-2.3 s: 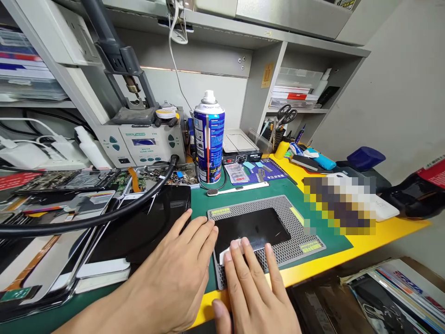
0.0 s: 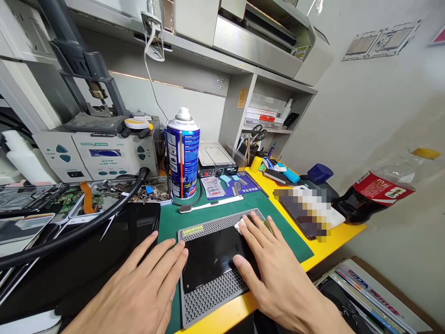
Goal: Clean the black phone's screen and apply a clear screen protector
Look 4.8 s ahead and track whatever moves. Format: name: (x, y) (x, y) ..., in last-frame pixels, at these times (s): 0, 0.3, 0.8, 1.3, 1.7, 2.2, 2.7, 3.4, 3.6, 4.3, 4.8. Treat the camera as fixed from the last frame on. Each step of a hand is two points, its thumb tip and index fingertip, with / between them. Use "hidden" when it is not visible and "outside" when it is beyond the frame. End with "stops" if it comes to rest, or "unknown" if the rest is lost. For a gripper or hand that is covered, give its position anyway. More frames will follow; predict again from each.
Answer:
small white cleaning wipe: (239, 225) (234, 227) (197, 242) (176, 245) (171, 268) (180, 291) (198, 288) (248, 258) (256, 254) (309, 277) outside
left hand: (187, 295)/(190, 261) (188, 292)/(189, 258) (179, 291)/(188, 259) (170, 288)/(175, 258) (166, 279)/(175, 252) (165, 283)/(174, 280) (169, 288)/(178, 288) (165, 288)/(179, 288) (167, 286)/(181, 285) (166, 279)/(177, 281) outside
right hand: (238, 257)/(238, 223) (226, 264)/(232, 224) (183, 297)/(194, 242) (168, 303)/(170, 253) (167, 326)/(172, 263) (187, 333)/(175, 297) outside/(198, 289) (258, 297)/(248, 261) (266, 290)/(257, 254) (335, 288)/(315, 281) outside

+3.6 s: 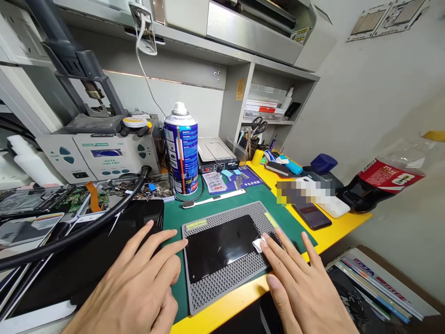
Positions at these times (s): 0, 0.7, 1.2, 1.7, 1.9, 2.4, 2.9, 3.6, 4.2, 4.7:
small white cleaning wipe: (259, 245) (312, 265) outside hidden hidden hidden hidden hidden hidden hidden
left hand: (173, 277)/(186, 275) (172, 270)/(181, 272) outside unknown
right hand: (269, 279)/(261, 245) (338, 275)/(318, 269) outside unknown

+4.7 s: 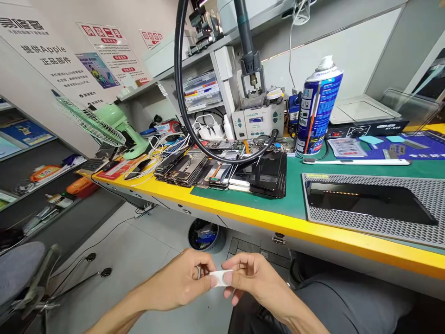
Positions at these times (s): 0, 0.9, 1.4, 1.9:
small white cleaning wipe: (220, 277) hidden hidden (354, 297)
right hand: (223, 277)/(222, 279) (267, 302)/(269, 309) unknown

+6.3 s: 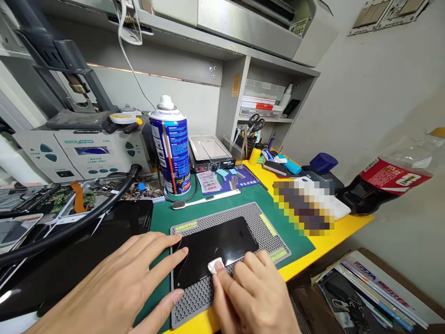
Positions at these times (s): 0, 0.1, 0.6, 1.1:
small white cleaning wipe: (215, 266) (234, 256) (207, 267) (230, 254)
left hand: (175, 290)/(189, 253) (173, 292)/(188, 252) (172, 288)/(188, 251) (165, 286)/(188, 255)
right hand: (225, 272)/(219, 278) (242, 266)/(237, 278) (213, 273)/(208, 288) (238, 262)/(234, 276)

